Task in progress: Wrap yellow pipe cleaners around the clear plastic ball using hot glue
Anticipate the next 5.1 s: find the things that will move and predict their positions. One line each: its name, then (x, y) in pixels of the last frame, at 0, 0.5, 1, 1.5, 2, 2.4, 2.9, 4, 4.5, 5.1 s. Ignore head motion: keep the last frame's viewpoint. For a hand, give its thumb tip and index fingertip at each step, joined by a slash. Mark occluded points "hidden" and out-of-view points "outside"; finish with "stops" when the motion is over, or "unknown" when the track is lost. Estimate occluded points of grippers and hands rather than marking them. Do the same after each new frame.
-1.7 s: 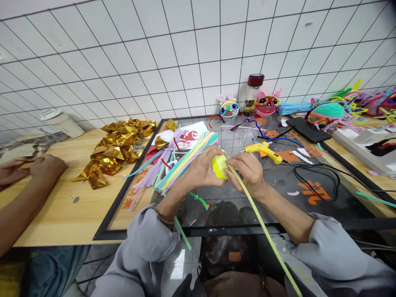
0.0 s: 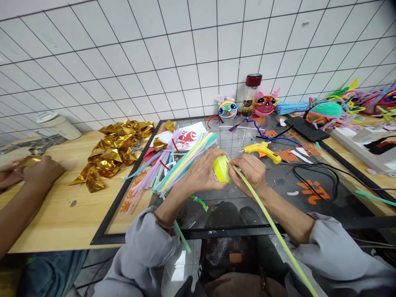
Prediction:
clear plastic ball wrapped in yellow: (222, 169) (222, 170) (218, 165) (221, 163) (214, 158) (214, 158) (222, 161) (223, 169) stops
long yellow pipe cleaner: (274, 228) (277, 229) (265, 213) (295, 146) (90, 104) (161, 106) (222, 200) (261, 215) (270, 214) (266, 217)
yellow hot glue gun: (262, 150) (262, 150) (262, 150) (262, 150) (257, 149) (260, 148) (263, 134) (250, 141) stops
left hand: (226, 182)/(227, 156) (226, 183)/(228, 159) (223, 178)/(221, 155) (220, 168)/(212, 149) (207, 156)/(205, 143) (208, 156)/(205, 145) (215, 165)/(212, 150) (227, 180)/(220, 155) stops
right hand: (231, 164)/(229, 167) (230, 164)/(228, 167) (225, 166)/(226, 163) (241, 151)/(239, 155) (251, 155)/(250, 154) (258, 153)/(266, 151) (261, 143)/(268, 136) (249, 149)/(255, 145) stops

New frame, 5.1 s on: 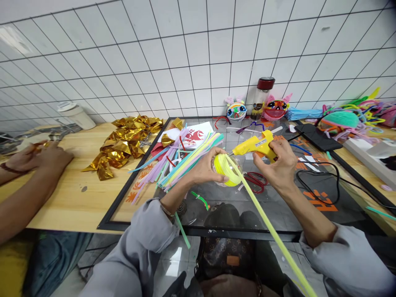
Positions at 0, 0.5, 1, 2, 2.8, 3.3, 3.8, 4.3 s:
long yellow pipe cleaner: (267, 223) (277, 218) (268, 221) (232, 232) (211, 235) (208, 235) (224, 237) (218, 236)
left hand: (230, 181)/(225, 156) (230, 179)/(225, 156) (231, 180)/(225, 155) (224, 184)/(224, 158) stops

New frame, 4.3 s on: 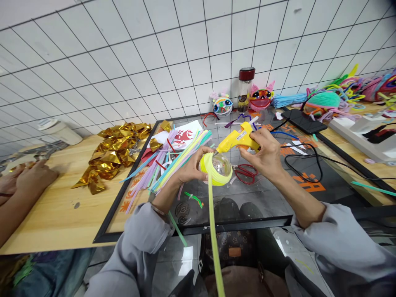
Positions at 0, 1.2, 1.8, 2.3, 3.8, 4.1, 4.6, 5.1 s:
long yellow pipe cleaner: (213, 231) (209, 231) (199, 228) (200, 228) (272, 213) (280, 214) (276, 216) (274, 218)
yellow hot glue gun: (239, 138) (240, 138) (240, 138) (241, 139) (243, 148) stops
right hand: (239, 147)/(244, 144) (240, 146)/(244, 145) (240, 146)/(245, 145) (241, 147)/(246, 148) (227, 169)/(218, 168) (230, 166)/(219, 166) (227, 168)/(217, 170) (227, 169)/(217, 171)

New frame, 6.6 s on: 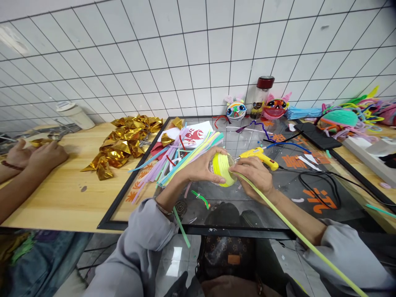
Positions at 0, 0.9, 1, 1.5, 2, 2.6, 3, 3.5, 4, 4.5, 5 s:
left hand: (227, 185)/(226, 157) (227, 183)/(228, 159) (228, 182)/(227, 158) (228, 181)/(227, 155) (228, 180)/(227, 155) (228, 180)/(229, 156) (229, 179)/(230, 161) (229, 179)/(231, 161) (229, 178)/(232, 156) (229, 178)/(232, 162) (231, 192)/(233, 161)

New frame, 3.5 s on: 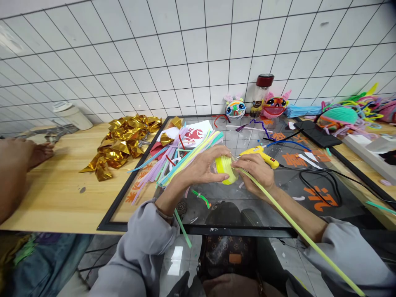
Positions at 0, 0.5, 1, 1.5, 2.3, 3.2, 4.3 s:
long yellow pipe cleaner: (296, 226) (297, 227) (296, 227) (294, 225) (282, 220) (273, 227) (300, 223)
left hand: (229, 178)/(232, 160) (229, 178)/(232, 155) (229, 177)/(233, 161) (232, 192)/(233, 160) (232, 178)/(230, 158) (236, 179)/(228, 158) (237, 185)/(228, 157)

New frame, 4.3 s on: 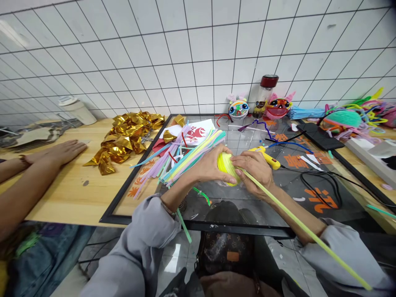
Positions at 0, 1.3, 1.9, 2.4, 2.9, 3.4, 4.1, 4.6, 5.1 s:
long yellow pipe cleaner: (299, 223) (253, 229) (260, 228) (294, 227) (292, 216) (292, 214) stops
right hand: (237, 170)/(229, 165) (232, 172)/(233, 168) (232, 172)/(232, 168) (235, 174)/(231, 168) stops

